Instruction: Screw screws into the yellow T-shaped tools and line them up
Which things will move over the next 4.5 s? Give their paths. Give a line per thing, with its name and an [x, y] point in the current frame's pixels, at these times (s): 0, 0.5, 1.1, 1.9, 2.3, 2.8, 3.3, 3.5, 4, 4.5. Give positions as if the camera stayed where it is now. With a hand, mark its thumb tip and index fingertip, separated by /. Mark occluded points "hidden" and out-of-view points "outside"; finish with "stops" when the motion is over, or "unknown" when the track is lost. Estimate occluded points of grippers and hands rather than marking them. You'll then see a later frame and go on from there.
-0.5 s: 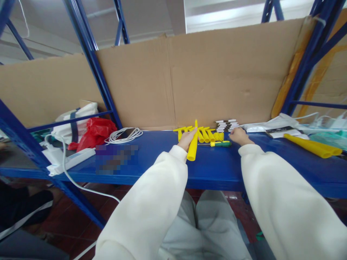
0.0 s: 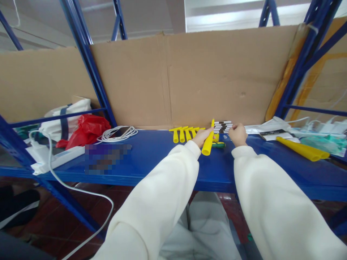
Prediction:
yellow T-shaped tool: [209, 140] [222, 138] [208, 134] [182, 142] [182, 142] [183, 143] [185, 145] [185, 146] stops
green and yellow screwdriver: [216, 145] [216, 145] [216, 145] [216, 145] [216, 145] [216, 145] [216, 145] [216, 145] [212, 145] [209, 135]
left hand: [216, 125]/[214, 131] [223, 127]/[227, 128] [208, 122]/[212, 125] [183, 128]/[185, 130] [185, 129]/[186, 131] [187, 130]/[188, 131] [189, 136]/[188, 135] [188, 136]/[188, 134] [186, 135]/[184, 128] [186, 136]/[184, 129]
right hand: [231, 129]/[229, 127] [236, 130]/[233, 128] [226, 140]/[220, 138] [226, 141]/[219, 138] [227, 139]/[223, 138] [225, 138]/[221, 135] [216, 141]/[215, 142] [217, 143]/[216, 144] [219, 148]/[217, 147] [216, 136]/[212, 132]

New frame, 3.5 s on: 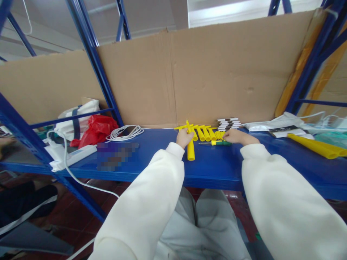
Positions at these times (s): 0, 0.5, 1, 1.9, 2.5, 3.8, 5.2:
yellow T-shaped tool: [190, 144] [188, 143] [188, 144] [189, 146] [190, 145] [198, 148] [198, 147]
green and yellow screwdriver: [218, 143] [217, 143] [215, 132] [213, 128] [213, 128] [216, 129] [217, 131]
left hand: [193, 134]/[193, 132] [191, 133]/[189, 126] [191, 134]/[190, 127] [195, 134]/[193, 128] [195, 135]/[193, 129] [201, 139]/[198, 131] [200, 138]/[199, 130]
right hand: [223, 140]/[222, 142] [225, 145]/[223, 145] [222, 133]/[217, 129] [219, 131]/[216, 127] [219, 131]/[216, 127] [222, 131]/[219, 128] [223, 136]/[220, 130]

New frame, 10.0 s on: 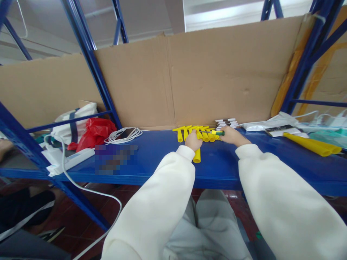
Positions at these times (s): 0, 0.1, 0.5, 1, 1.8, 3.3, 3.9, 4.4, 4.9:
green and yellow screwdriver: [217, 133] [217, 133] [217, 133] [216, 134] [217, 134] [216, 144] stops
left hand: [199, 139]/[197, 132] [199, 139]/[197, 132] [199, 140]/[198, 132] [199, 140]/[198, 133] [199, 140]/[199, 133] [205, 139]/[208, 128] [208, 139]/[210, 129] stops
right hand: [221, 137]/[218, 135] [221, 137]/[219, 135] [221, 138]/[218, 137] [220, 138]/[218, 136] [219, 139]/[218, 135] [209, 133]/[208, 132] stops

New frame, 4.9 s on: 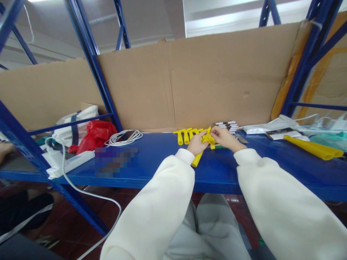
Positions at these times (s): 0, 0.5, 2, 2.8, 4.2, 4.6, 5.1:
yellow T-shaped tool: [201, 150] [199, 150] [200, 150] [229, 140] [197, 140] [196, 140] [194, 140]
left hand: [209, 142]/[210, 131] [204, 140]/[206, 129] [205, 140]/[207, 129] [234, 133]/[236, 129] [197, 143]/[211, 138] stops
right hand: [210, 134]/[210, 135] [223, 130]/[221, 131] [233, 137]/[231, 135] [248, 126]/[247, 122] [221, 133]/[220, 136] [211, 141]/[213, 142] [238, 130]/[244, 132]

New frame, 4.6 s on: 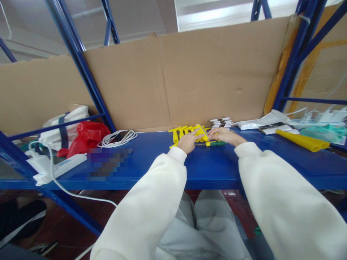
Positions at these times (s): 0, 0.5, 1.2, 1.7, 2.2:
right hand: [206, 138]/[209, 139] [233, 126]/[238, 128] [230, 130]/[238, 131] [231, 127]/[235, 123] [210, 130]/[202, 128]

